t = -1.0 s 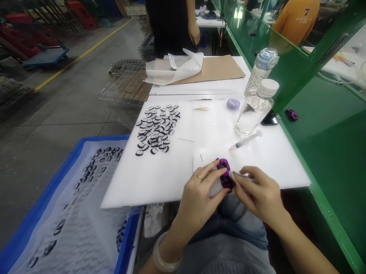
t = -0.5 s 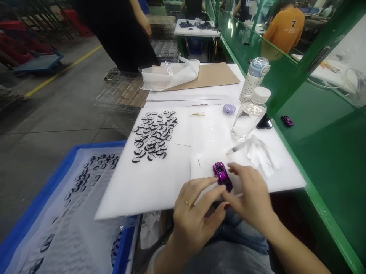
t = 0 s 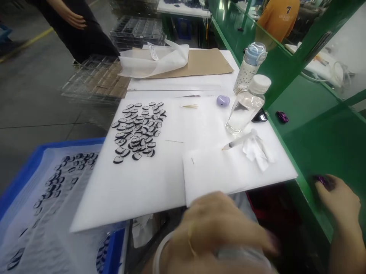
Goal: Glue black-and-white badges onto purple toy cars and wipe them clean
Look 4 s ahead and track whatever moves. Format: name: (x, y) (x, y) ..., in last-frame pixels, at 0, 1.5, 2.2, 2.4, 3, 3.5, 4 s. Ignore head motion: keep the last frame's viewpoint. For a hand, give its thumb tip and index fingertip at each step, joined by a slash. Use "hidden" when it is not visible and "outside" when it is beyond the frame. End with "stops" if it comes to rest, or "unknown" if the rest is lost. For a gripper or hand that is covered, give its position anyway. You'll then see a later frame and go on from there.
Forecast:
purple toy car: (325, 182) outside hidden hidden hidden hidden hidden
purple toy car: (282, 116) (224, 190) (224, 187) stops
clear glue syringe: (238, 141) (271, 139) (270, 170) (270, 170) (279, 196) (279, 210) hidden
left hand: (229, 218)/(238, 203) (222, 205)/(228, 186) (225, 202)/(226, 178) stops
right hand: (315, 173)/(323, 167) (249, 147)/(240, 149) (311, 157)/(269, 187) (308, 156)/(267, 186) (313, 195)/(274, 204) (268, 208)/(274, 213) unknown

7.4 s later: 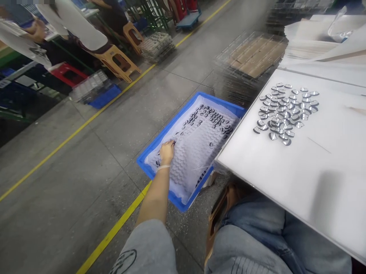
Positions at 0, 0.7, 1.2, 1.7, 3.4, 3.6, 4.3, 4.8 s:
small bunch of black-and-white badges: (173, 142) (165, 132) (288, 176) hidden (285, 170) stops
left hand: (177, 145)/(174, 142) (168, 129)/(169, 127) (289, 181)/(289, 174) (289, 174)/(286, 173) outside outside outside outside

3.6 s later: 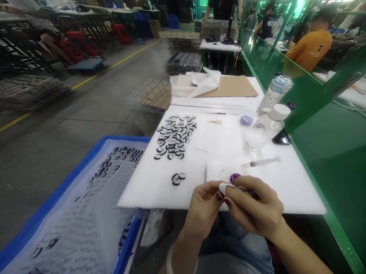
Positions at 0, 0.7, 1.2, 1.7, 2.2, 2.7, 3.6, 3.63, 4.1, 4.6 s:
purple toy car: (236, 181) (236, 181) (236, 181) (236, 181) (240, 189) (240, 189) (242, 189) (243, 188) (310, 212) outside
white wiping tissue: (226, 189) (255, 228) (251, 230) (267, 208) (262, 201) (260, 198) (279, 170) stops
black-and-white badge: (221, 194) (240, 203) (236, 203) (243, 196) (242, 196) (241, 191) (242, 193) (242, 192) hidden hidden
left hand: (226, 196)/(229, 188) (240, 207)/(243, 192) (233, 203)/(241, 196) (238, 204)/(241, 194) (242, 199)/(244, 187) (235, 193)/(240, 184) (232, 209)/(231, 195) (228, 204)/(229, 195) (230, 243)/(241, 248) unknown
right hand: (235, 200)/(226, 196) (241, 198)/(236, 201) (248, 204)/(254, 217) (263, 189)/(260, 193) (248, 192)/(247, 193) (248, 194)/(248, 194) (240, 192)/(248, 179) (239, 193)/(245, 180) (338, 191)/(341, 186) (290, 129)/(289, 131)

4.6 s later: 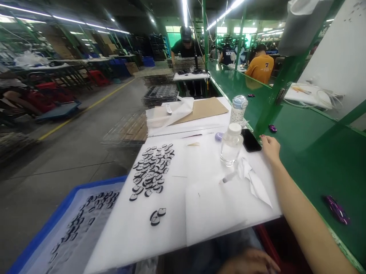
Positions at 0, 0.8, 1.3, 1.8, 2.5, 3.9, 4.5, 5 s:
purple toy car: (273, 129) (273, 129) (281, 136) (299, 156) (213, 220) (219, 222) stops
clear glue syringe: (231, 177) (231, 177) (231, 177) (231, 177) (227, 179) (251, 205) (254, 222) (251, 234)
right hand: (256, 136)/(257, 137) (264, 135)/(266, 136) (274, 136)/(277, 138) (295, 161)/(297, 158) (221, 185)/(221, 181) (267, 195)/(250, 219) (268, 220)/(253, 234) (263, 232)/(251, 244)

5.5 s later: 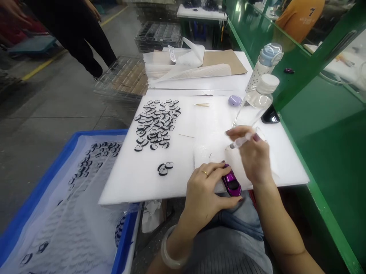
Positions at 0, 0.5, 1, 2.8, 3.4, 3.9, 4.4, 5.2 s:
purple toy car: (231, 181) (230, 184) (232, 181) (227, 172) stops
white wiping tissue: (263, 139) (263, 139) (263, 139) (324, 147) (288, 82) (291, 86) (257, 171) (255, 172)
thin pick needle: (210, 155) (229, 159) (259, 164) hidden hidden hidden hidden hidden
black-and-white badge: hidden hidden hidden (170, 162) (173, 172) (225, 172) (222, 178) (230, 177)
left hand: (238, 194)/(231, 169) (238, 191)/(228, 172) (240, 195)/(231, 170) (170, 161)/(173, 162) (172, 176)/(172, 167) (220, 169)/(227, 164) (220, 179)/(224, 169) (225, 179)/(228, 171)
right hand: (256, 130)/(243, 136) (225, 158)/(216, 161) (264, 174)/(267, 164) (365, 121)/(342, 138) (280, 89)/(289, 81) (284, 87)/(296, 80) (258, 178)/(255, 177) (245, 171)/(241, 168)

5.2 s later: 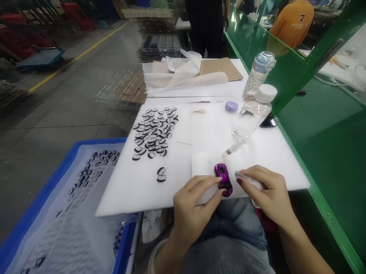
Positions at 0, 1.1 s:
white wiping tissue: (249, 180) (241, 183)
right hand: (240, 178)/(236, 176) (232, 181)/(230, 183)

